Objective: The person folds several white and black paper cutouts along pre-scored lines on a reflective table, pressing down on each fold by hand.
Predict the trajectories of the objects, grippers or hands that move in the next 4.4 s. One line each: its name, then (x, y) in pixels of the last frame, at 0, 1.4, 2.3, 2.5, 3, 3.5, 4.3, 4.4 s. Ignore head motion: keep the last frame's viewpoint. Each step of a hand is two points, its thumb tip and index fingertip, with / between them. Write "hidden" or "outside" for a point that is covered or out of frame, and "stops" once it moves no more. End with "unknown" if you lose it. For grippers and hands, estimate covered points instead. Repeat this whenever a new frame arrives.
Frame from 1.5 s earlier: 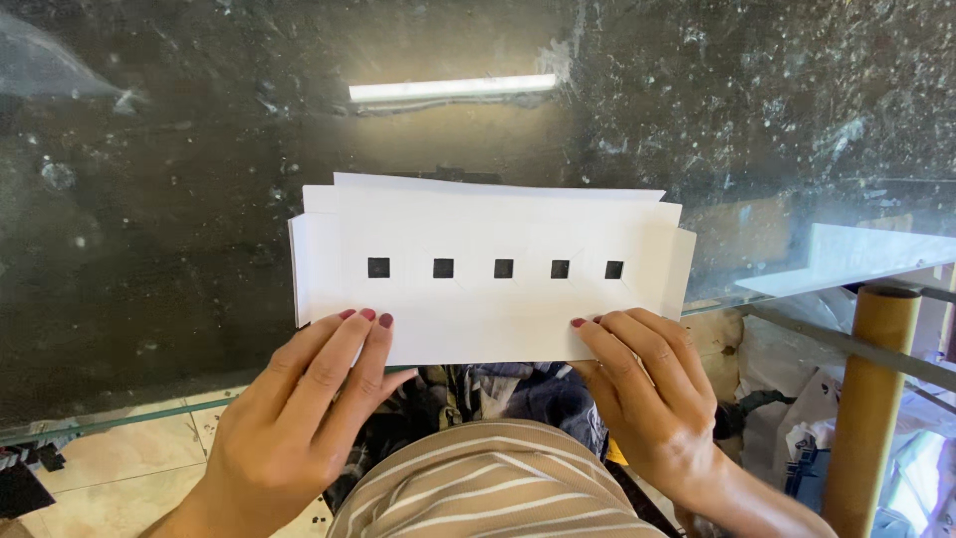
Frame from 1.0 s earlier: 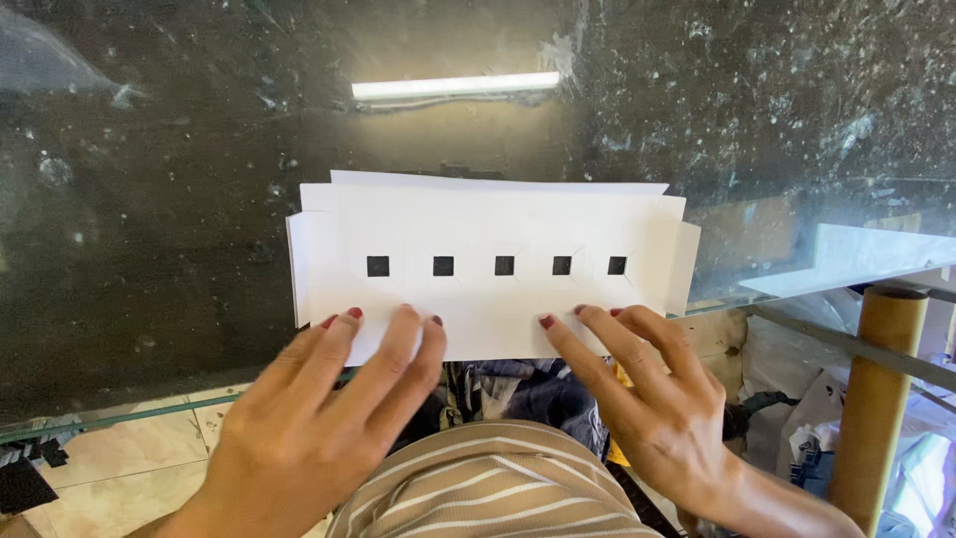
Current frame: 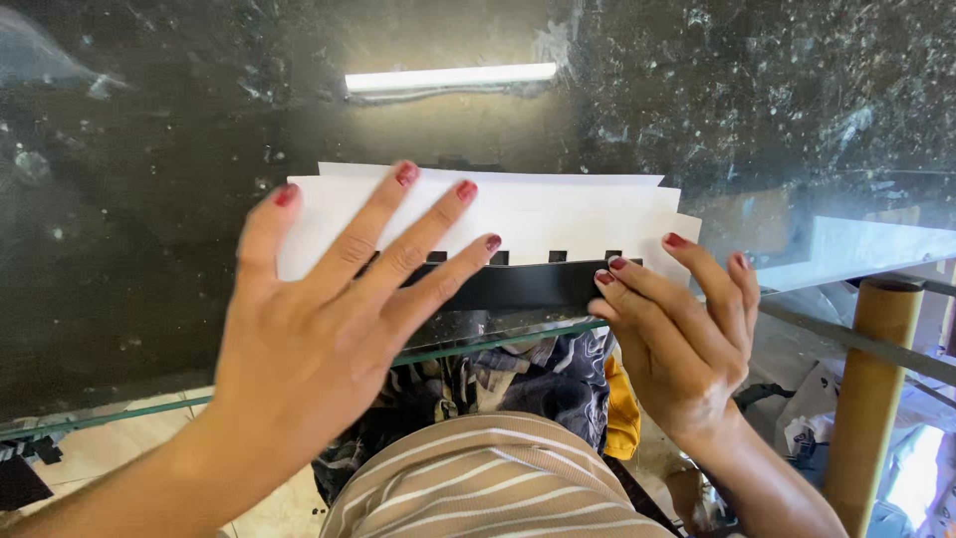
white and black paper cutout with five square holes: (497, 248) (485, 266) (479, 226) (475, 223) (478, 216) stops
left hand: (359, 269)/(488, 227) (371, 318)/(371, 313) (317, 309)/(397, 271) (376, 266)/(379, 250) (319, 278)/(447, 253) (548, 385)/(546, 271) (358, 373)/(327, 267) (340, 354)/(313, 271)
right hand: (596, 297)/(601, 287) (501, 321)/(506, 302) (503, 275)/(505, 283) (509, 276)/(504, 272) (589, 307)/(555, 286) (556, 350)/(554, 278) (622, 326)/(615, 278) (646, 339)/(642, 304)

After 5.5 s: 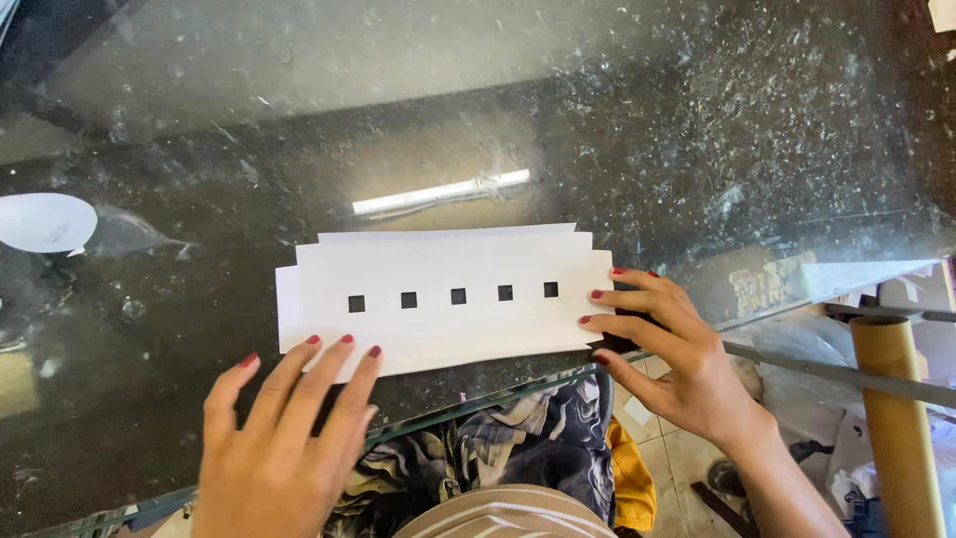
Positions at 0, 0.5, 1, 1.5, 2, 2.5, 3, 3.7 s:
white and black paper cutout with five square holes: (456, 297) (454, 296) (451, 293) (453, 281) (448, 251) (429, 281) (429, 275) (479, 223)
left hand: (372, 408)/(374, 359) (460, 372)/(488, 361) (453, 371)/(483, 360) (453, 361)/(465, 354) (351, 308)/(348, 271) (359, 256)/(295, 157) (354, 242)/(327, 213) (318, 188)/(262, 117)
right hand: (599, 354)/(587, 324) (596, 347)/(589, 315) (596, 336)/(572, 328) (603, 358)/(582, 351) (543, 269)/(535, 216) (515, 327)/(513, 302) (514, 326)/(512, 295) (544, 283)/(536, 262)

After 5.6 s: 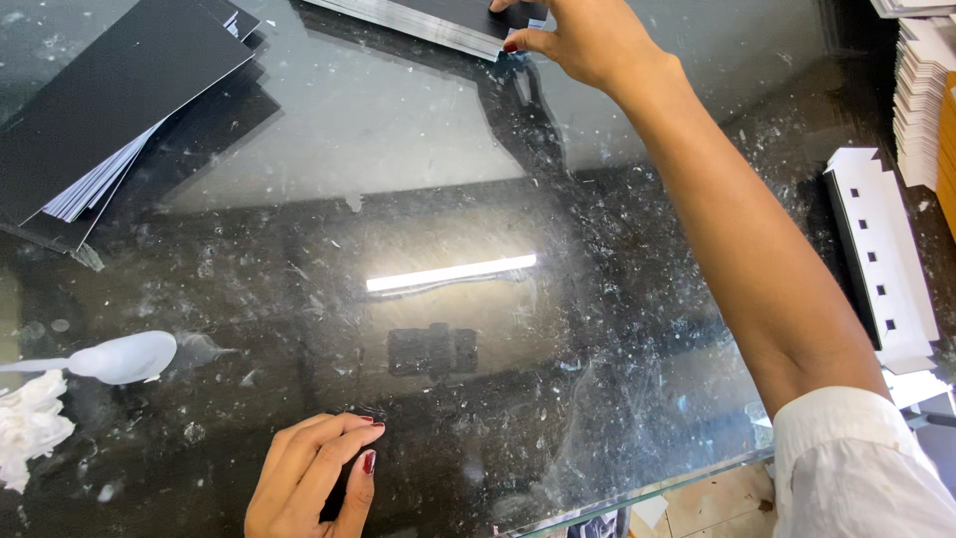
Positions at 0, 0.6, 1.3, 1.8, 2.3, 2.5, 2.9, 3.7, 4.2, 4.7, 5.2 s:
white and black paper cutout with five square holes: (456, 9) (456, 9) (457, 9) (434, 136) (404, 300) (384, 409) (468, 502) (436, 519) (437, 453) (434, 467) (435, 461)
left hand: (362, 450)/(381, 431) (367, 450)/(385, 428) (370, 448)/(385, 429) (369, 448)/(385, 427) (370, 465)/(379, 422) (383, 472)/(365, 382) (446, 498)/(446, 465) (425, 502)/(424, 497) (383, 411)/(388, 398) (388, 450)/(389, 445) (568, 497)/(500, 398)

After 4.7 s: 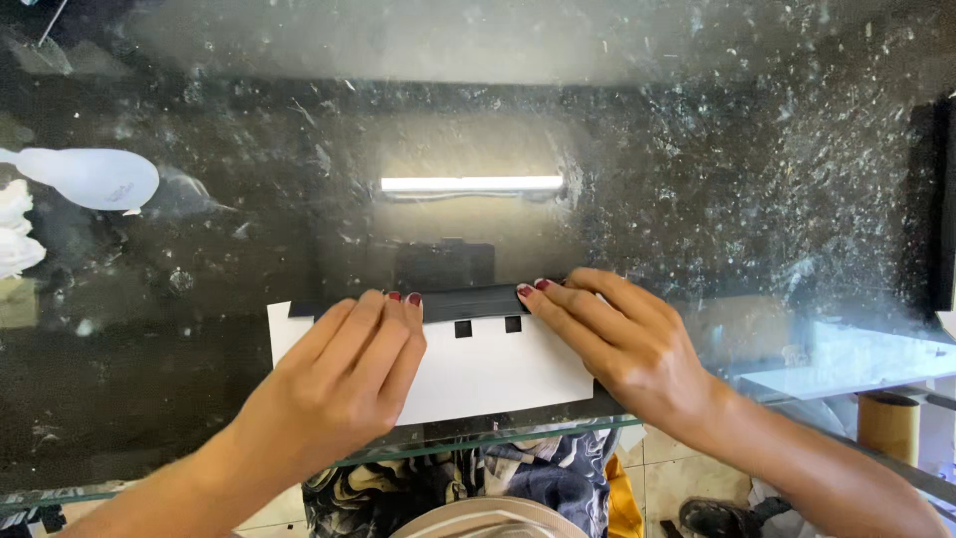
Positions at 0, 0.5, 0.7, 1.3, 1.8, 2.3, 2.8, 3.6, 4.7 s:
left hand: (403, 320)/(404, 315) (591, 398)/(531, 287) (445, 364)/(417, 281) (350, 296)/(383, 274) (359, 280)/(369, 298) (393, 296)/(362, 339) (382, 362)/(387, 304) (434, 360)/(405, 298) (586, 363)/(556, 292)
right hand: (560, 311)/(535, 293) (574, 358)/(548, 307) (577, 350)/(545, 306) (552, 282)/(542, 264) (547, 269)/(557, 282) (504, 286)/(495, 269) (537, 338)/(503, 303) (534, 349)/(504, 303) (611, 331)/(585, 294)

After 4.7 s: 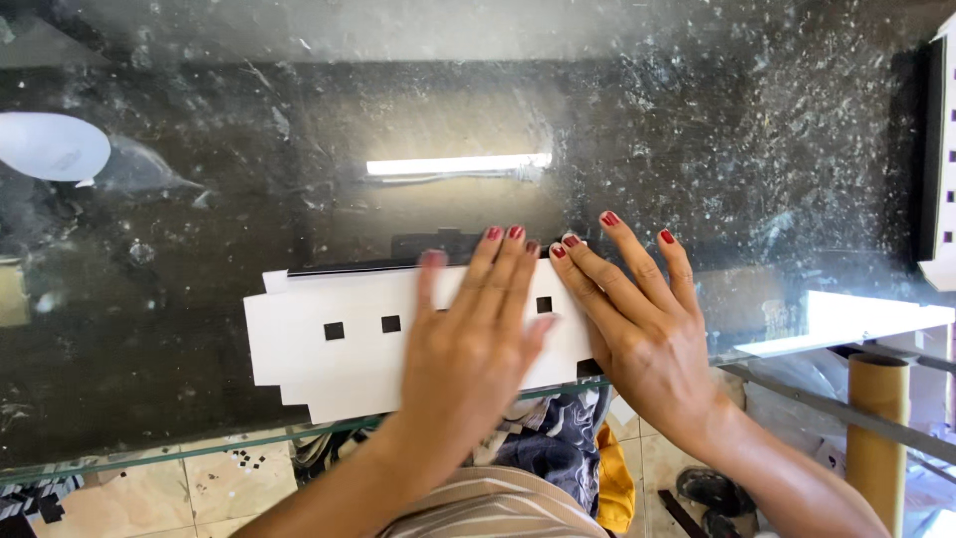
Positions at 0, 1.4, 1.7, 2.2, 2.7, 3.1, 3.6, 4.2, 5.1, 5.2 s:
white and black paper cutout with five square holes: (438, 324) (524, 256) (541, 271) (463, 289) (467, 292) (467, 299) (467, 300) (466, 303) (467, 293) (465, 305)
left hand: (561, 325)/(530, 255) (457, 305)/(426, 238) (464, 276)/(451, 253) (439, 254)/(421, 243) (407, 251)/(426, 225) (408, 256)/(402, 287) (543, 385)/(458, 255) (399, 318)/(360, 248) (370, 226)/(376, 248) (378, 231)/(387, 252)
right hand: (586, 292)/(559, 256) (527, 329)/(556, 244) (520, 339)/(565, 267) (672, 314)/(774, 241) (537, 252)/(514, 207) (548, 286)/(526, 263) (574, 349)/(537, 280) (567, 323)/(553, 279) (532, 245)/(531, 240) (531, 246)/(535, 256)

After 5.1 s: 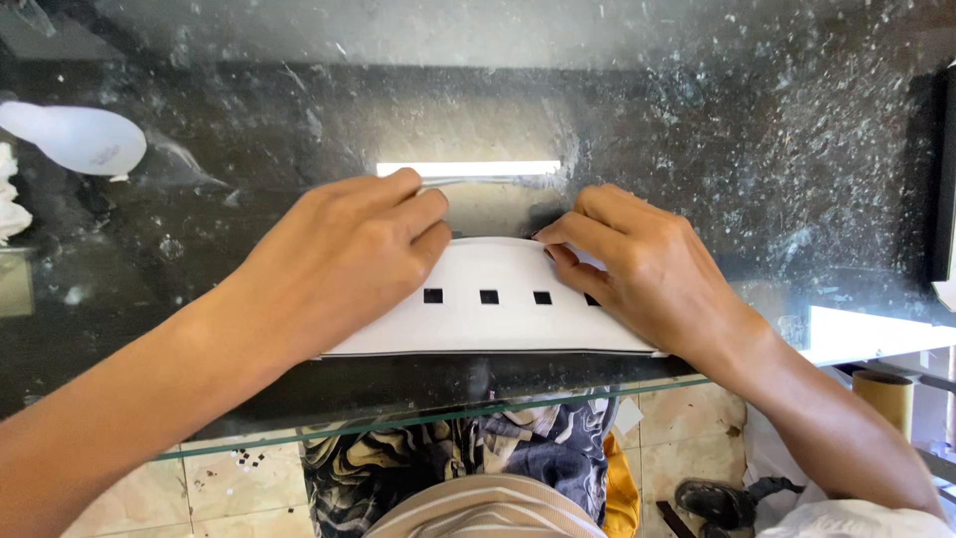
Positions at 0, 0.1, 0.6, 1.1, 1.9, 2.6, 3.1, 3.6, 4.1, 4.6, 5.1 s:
white and black paper cutout with five square holes: (487, 297) (484, 309) (480, 308) (473, 305) (486, 306) (486, 313) (497, 315) (494, 260) (494, 256) (478, 260) (469, 277)
left hand: (393, 228)/(398, 250) (401, 233)/(409, 254) (445, 332)/(427, 259) (524, 341)/(479, 245) (366, 273)/(347, 215) (371, 236)/(351, 210) (372, 244)/(361, 235) (421, 423)/(392, 380) (418, 431)/(421, 371) (421, 421)/(422, 397) (417, 422)/(419, 412)
right hand: (552, 252)/(552, 247) (551, 252)/(555, 263) (595, 333)/(555, 280) (590, 331)/(560, 277) (562, 279)/(556, 235) (572, 278)/(547, 260) (579, 275)/(560, 255) (477, 214)/(424, 205) (502, 418)/(520, 390) (520, 414)/(521, 399) (529, 410)/(521, 405)

